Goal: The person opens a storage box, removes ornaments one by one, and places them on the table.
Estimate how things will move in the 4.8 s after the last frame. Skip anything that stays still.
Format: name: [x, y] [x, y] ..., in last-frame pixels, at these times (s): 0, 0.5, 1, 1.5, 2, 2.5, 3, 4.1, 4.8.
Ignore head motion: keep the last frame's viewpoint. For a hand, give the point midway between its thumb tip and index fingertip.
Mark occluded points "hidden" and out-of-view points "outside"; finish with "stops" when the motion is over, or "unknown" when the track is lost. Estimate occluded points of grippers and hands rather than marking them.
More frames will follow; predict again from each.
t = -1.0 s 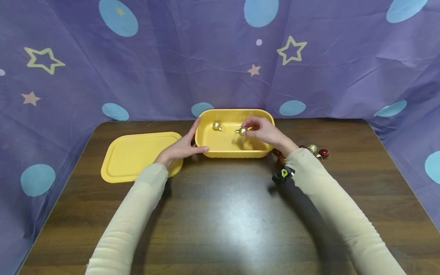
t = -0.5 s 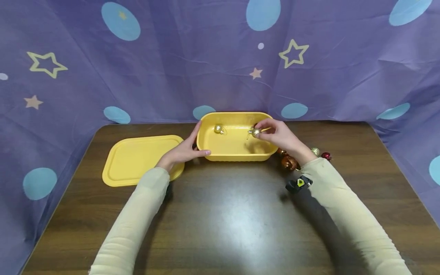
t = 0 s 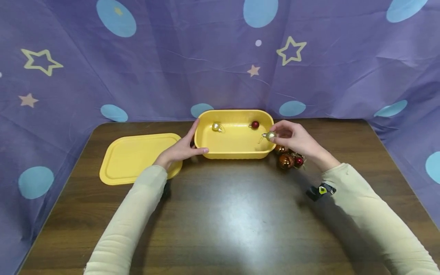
small glittery gold ornament: [271, 136] [294, 144] [309, 154] [309, 161] stops
right hand: [265, 136] [288, 142] [303, 153] [304, 160] [302, 159] [308, 154] [303, 136] [249, 120] [241, 123]

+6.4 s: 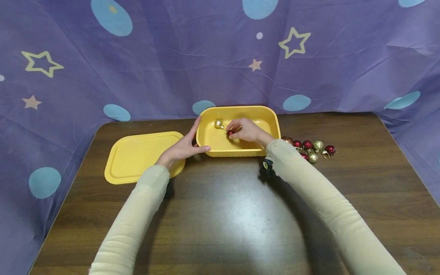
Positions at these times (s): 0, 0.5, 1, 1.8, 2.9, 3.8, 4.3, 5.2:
small red ornament: [230, 134] [234, 132] [244, 134] [270, 140] [319, 150] [324, 156] [321, 158] [320, 158]
right hand: [223, 134] [227, 133] [237, 135] [263, 142] [312, 149] [319, 156] [317, 158] [319, 152]

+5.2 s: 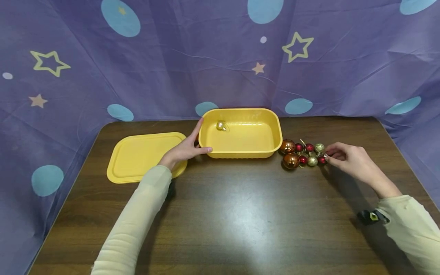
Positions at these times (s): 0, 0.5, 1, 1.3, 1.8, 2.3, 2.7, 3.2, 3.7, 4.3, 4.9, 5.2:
small shiny gold ornament: [221, 125] [221, 125] [221, 125] [221, 125] [221, 125] [221, 125] [221, 125] [219, 125] [215, 138] [212, 142] [214, 134] [221, 130]
right hand: [320, 155] [299, 139] [272, 135] [257, 136] [240, 132] [229, 129] [221, 130] [215, 129] [210, 137] [207, 142] [210, 134] [215, 130]

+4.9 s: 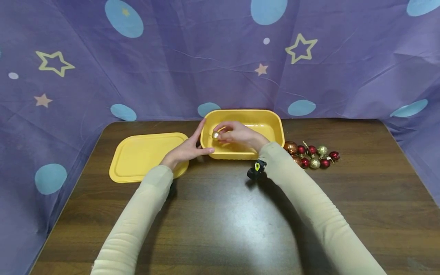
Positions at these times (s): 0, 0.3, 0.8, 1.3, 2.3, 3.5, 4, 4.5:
small shiny gold ornament: [216, 135] [223, 131] [236, 134] [251, 137] [294, 139] [336, 159] stops
right hand: [211, 135] [217, 131] [229, 134] [246, 136] [287, 137] [333, 157] [335, 161] [335, 160]

